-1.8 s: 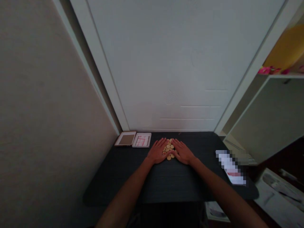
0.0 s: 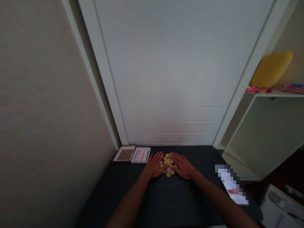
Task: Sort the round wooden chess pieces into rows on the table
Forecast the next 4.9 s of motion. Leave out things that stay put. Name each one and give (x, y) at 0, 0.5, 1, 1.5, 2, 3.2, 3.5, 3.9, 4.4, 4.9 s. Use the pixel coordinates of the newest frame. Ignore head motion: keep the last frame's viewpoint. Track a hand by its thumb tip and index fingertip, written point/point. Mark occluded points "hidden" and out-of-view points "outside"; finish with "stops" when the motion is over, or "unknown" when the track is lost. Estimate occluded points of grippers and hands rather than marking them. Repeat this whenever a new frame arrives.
left hand: (168, 166)/(165, 155) (169, 163)/(167, 152) (168, 174)/(169, 160) (172, 177)/(171, 161) (179, 173)/(177, 158) (166, 172)/(163, 159) (168, 171)/(166, 158) (169, 168)/(166, 155) (168, 166)/(167, 155) (169, 185)/(166, 158)
right hand: (173, 168)/(170, 157) (174, 165)/(172, 155) (177, 169)/(174, 158) (179, 173)/(176, 161) unknown

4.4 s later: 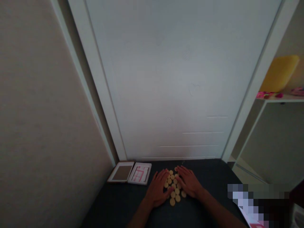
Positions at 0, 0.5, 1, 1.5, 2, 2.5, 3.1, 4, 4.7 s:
pile of round wooden chess pieces: (174, 186) (175, 185) (175, 183) (174, 184) (175, 183) (174, 177) (174, 175) stops
left hand: (173, 189)/(171, 174) (175, 216)/(170, 178) (173, 200)/(168, 173) (174, 205)/(169, 174) (175, 198)/(169, 171) (174, 188)/(170, 166) (169, 186)/(167, 173) (165, 207)/(164, 192) (170, 213)/(168, 192)
right hand: (177, 179)/(175, 169) (184, 198)/(182, 175) (182, 199)/(179, 173) (182, 203)/(179, 173) (179, 198)/(178, 170) (177, 189)/(176, 167) (181, 189)/(179, 169) (190, 207)/(187, 189) (189, 208)/(186, 188)

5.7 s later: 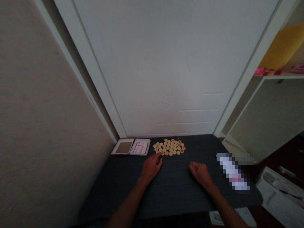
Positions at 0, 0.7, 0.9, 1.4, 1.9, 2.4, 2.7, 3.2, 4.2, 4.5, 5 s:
round wooden chess piece: (161, 154) (175, 163) (179, 165) (179, 166) (181, 161) (180, 161) (183, 160) (190, 157) stops
round wooden chess piece: hidden hidden hidden hidden hidden hidden (178, 152) (178, 152) (180, 151) (185, 155) (184, 160)
left hand: (161, 159)/(162, 154) (174, 168)/(176, 165) (177, 169)/(180, 167) (172, 159)/(174, 159) (179, 163)/(179, 161) (180, 162)/(181, 164) (179, 163)/(180, 165) (179, 163)/(181, 165) (184, 159)/(185, 151) (185, 163)/(188, 157) (186, 163)/(185, 160)
right hand: (190, 165)/(195, 173) (186, 169)/(190, 173) (185, 171)/(183, 166) (180, 168)/(177, 165) (183, 167)/(180, 160) (182, 167)/(179, 160) (185, 163)/(182, 159) (192, 160)/(190, 157) (193, 160)/(192, 156) stops

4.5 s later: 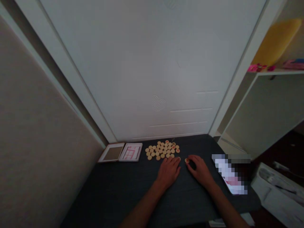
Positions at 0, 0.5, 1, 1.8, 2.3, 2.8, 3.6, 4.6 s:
round wooden chess piece: (178, 151) (178, 151) (178, 151) (178, 151) (178, 151) (177, 150) (178, 154) (188, 159)
left hand: (180, 168)/(182, 161) (180, 168)/(179, 164) (182, 165)/(183, 162) (184, 160)/(186, 160) (181, 157)/(184, 156) (175, 155)/(182, 151) (180, 155)/(182, 153) (188, 157)/(189, 156)

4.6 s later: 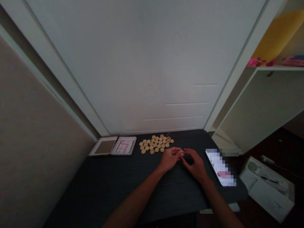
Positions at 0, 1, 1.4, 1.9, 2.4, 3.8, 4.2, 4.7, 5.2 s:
round wooden chess piece: (181, 153) (184, 159) stops
round wooden chess piece: hidden hidden hidden (170, 140) (176, 143) (177, 161) (178, 161) stops
left hand: (182, 152)/(183, 151) (169, 145)/(172, 143) (170, 143)/(171, 142) (172, 140)/(173, 139) (178, 143)/(179, 141) (178, 162)/(177, 159) (179, 163)/(178, 160) (180, 162)/(177, 158) (179, 162)/(177, 156)
right hand: (184, 159)/(183, 154) (183, 160)/(186, 160) stops

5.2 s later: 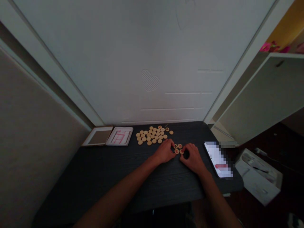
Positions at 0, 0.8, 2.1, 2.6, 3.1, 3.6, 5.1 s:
round wooden chess piece: (167, 129) (167, 129) (168, 127) (171, 132) (170, 139) (170, 142) (171, 146)
left hand: (177, 154)/(175, 148) (178, 153)/(176, 148) (169, 129)/(171, 125) (174, 134)/(172, 130) (173, 139)/(173, 137) (170, 143)/(172, 139) (171, 143)/(173, 144)
right hand: (183, 155)/(183, 152) (183, 155)/(183, 151) (184, 151)/(184, 149) (184, 149)/(184, 145) (184, 149)/(185, 144) (184, 150)/(184, 147) (183, 151)/(182, 150)

